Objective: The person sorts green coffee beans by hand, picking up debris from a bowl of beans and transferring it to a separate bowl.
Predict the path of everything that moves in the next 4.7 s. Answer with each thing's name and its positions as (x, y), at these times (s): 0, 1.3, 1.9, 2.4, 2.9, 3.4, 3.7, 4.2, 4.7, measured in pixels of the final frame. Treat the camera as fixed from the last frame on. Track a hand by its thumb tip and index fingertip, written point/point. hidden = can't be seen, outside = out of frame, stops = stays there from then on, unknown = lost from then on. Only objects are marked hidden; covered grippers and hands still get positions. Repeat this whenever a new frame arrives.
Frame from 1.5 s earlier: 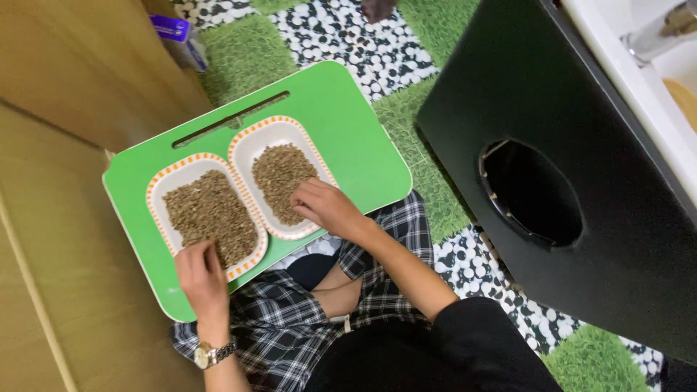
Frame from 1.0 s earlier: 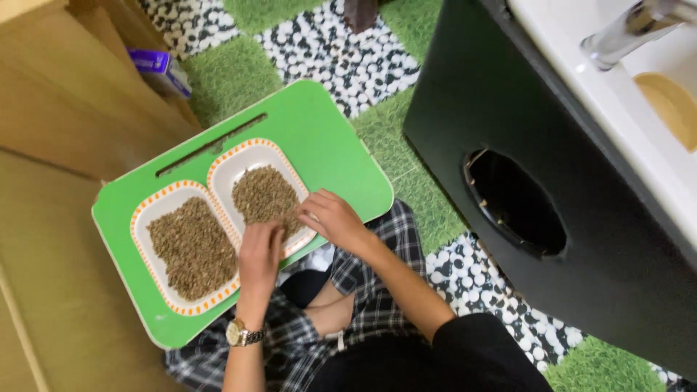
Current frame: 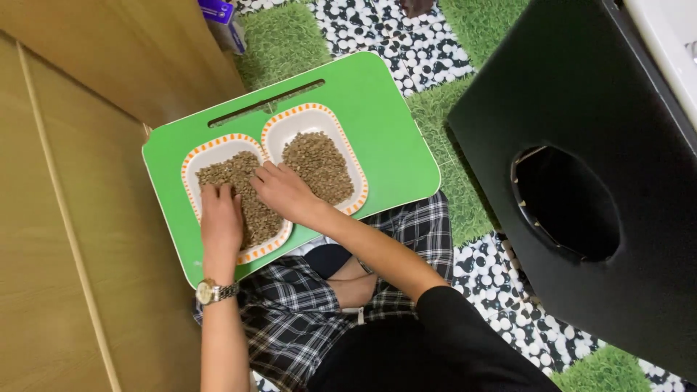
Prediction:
small bit of coffee bean debris: hidden (257, 190) (329, 177) (328, 174) (329, 174) (326, 175) (326, 173) (341, 176) hidden
left hand: (240, 199)/(231, 188) (233, 203)/(238, 197) (257, 180)/(258, 179) (326, 172)/(327, 168) (325, 173)/(329, 171) (323, 174)/(329, 181) (322, 174)/(329, 184) (341, 184)/(333, 194) (259, 218)/(249, 220)
right hand: (257, 192)/(258, 182) (261, 195)/(261, 192) (330, 180)/(330, 175) (325, 181)/(329, 176) (329, 177)/(332, 177) (324, 179)/(325, 173) (326, 178)/(328, 176) (346, 176)/(347, 174) (274, 203)/(275, 186)

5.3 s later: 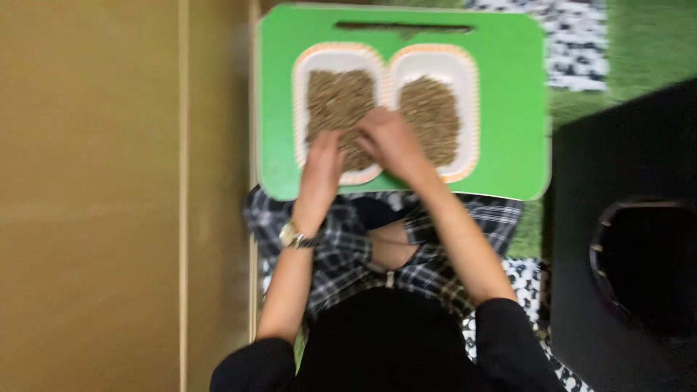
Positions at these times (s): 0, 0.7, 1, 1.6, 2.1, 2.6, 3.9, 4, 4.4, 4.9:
small bit of coffee bean debris: hidden (354, 141) (357, 136) (389, 135) (435, 137) (436, 142) hidden hidden hidden hidden
left hand: (347, 154)/(345, 133) (340, 148)/(341, 143) (342, 148)/(342, 145) (344, 145)/(344, 143) (348, 144)/(349, 137) (431, 149)/(434, 146) (412, 144)/(408, 146) (389, 139)/(384, 142) (330, 139)/(321, 129) (330, 149)/(326, 135)
right hand: (359, 141)/(360, 133) (357, 145)/(355, 135) (361, 140)/(360, 134) (390, 142)/(393, 139) (435, 143)/(438, 140) (438, 145)/(439, 147) (428, 141)/(432, 141) (414, 138)/(418, 136) (356, 132)/(359, 110) (344, 128)/(348, 119)

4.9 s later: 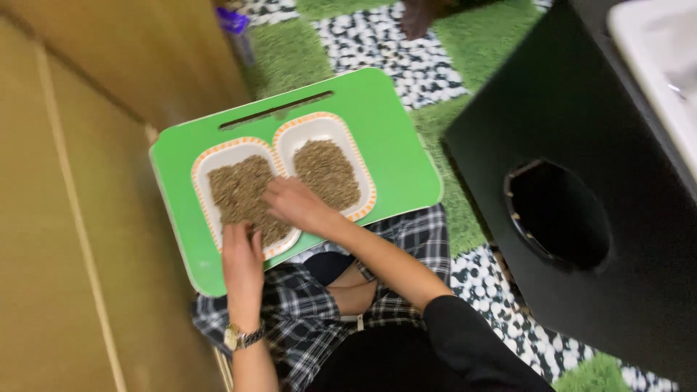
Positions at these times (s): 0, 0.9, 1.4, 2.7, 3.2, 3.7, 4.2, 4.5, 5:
small bit of coffee bean debris: hidden hidden (265, 213) (267, 209) (315, 203) (342, 197) (349, 196) (349, 193) (363, 189)
left hand: (260, 237)/(252, 226) (255, 235)/(246, 225) (252, 234)/(248, 225) (261, 226)/(260, 224) (257, 228)/(256, 225) (295, 219)/(294, 217) (349, 195)/(351, 194) (347, 197)/(347, 195) (351, 203)/(346, 202)
right hand: (271, 211)/(272, 202) (274, 218)/(266, 208) (271, 218)/(265, 211) (273, 213)/(271, 211) (318, 204)/(316, 205) (342, 202)/(342, 196) (348, 201)/(349, 196) (354, 196)/(351, 194) (367, 192)/(365, 190)

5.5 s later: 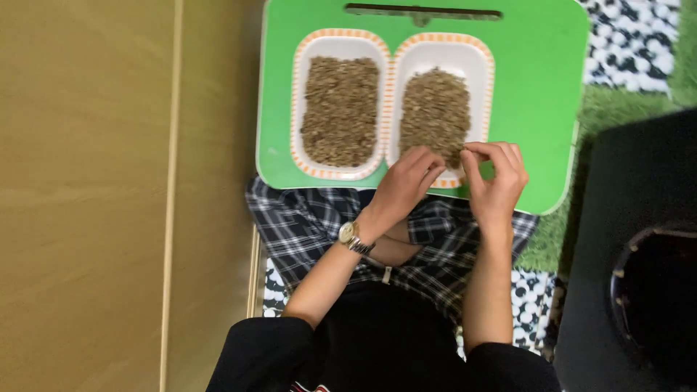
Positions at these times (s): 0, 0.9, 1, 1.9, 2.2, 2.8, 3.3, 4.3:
small bit of coffee bean debris: hidden hidden hidden (320, 101) (367, 113) (435, 147) (441, 159) (428, 155)
left hand: (444, 168)/(441, 169) (294, 202)/(300, 214) (296, 202)/(301, 214) (313, 205)/(314, 210) (316, 156)/(318, 154) (318, 123)/(322, 106) (324, 124)/(329, 110) (335, 115)/(338, 112)
right hand: (463, 151)/(466, 150) (324, 109)/(322, 96) (328, 109)/(322, 96) (326, 104)/(324, 104) (370, 117)/(366, 113) (439, 151)/(434, 148) (443, 161)/(442, 158) (430, 156)/(428, 154)

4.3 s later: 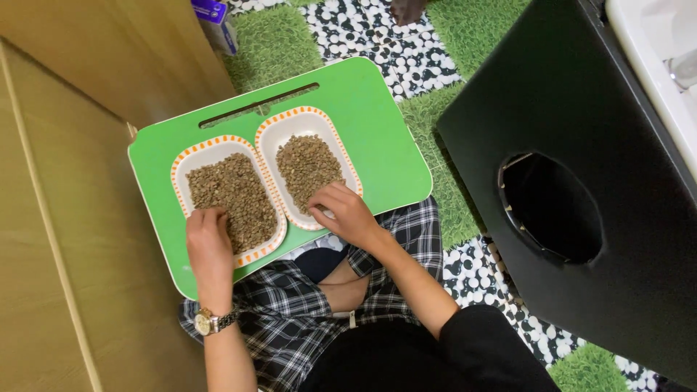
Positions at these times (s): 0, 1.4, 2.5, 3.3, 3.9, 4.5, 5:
left hand: (225, 219)/(226, 216) (310, 198)/(314, 197) (244, 231)/(245, 228) (198, 229)/(205, 217) (196, 230)/(200, 216) (212, 225)/(208, 219) (216, 221)/(217, 214)
right hand: (312, 207)/(309, 206) (315, 197)/(314, 195) (306, 208)/(306, 209) (295, 214)/(294, 214) (300, 214)/(299, 213) (302, 215)/(302, 213) (307, 214)/(306, 213)

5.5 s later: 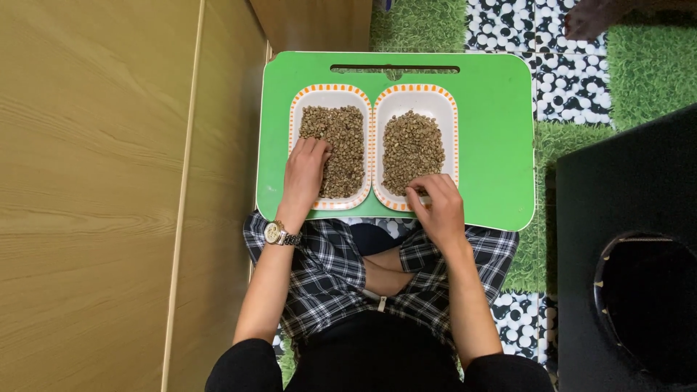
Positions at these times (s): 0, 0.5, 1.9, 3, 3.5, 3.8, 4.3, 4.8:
left hand: (330, 154)/(329, 152) (335, 158)/(336, 160) (421, 175)/(424, 159) (320, 161)/(307, 138) (323, 162)/(314, 140) (324, 162)/(314, 141) (324, 162)/(316, 140) (325, 159)/(319, 137)
right hand: (409, 187)/(410, 186) (393, 186)/(393, 184) (425, 178)/(428, 178) (351, 158)/(342, 140) (336, 147)/(330, 136) (336, 148)/(328, 136) (331, 145)/(327, 138) (326, 139)/(328, 139)

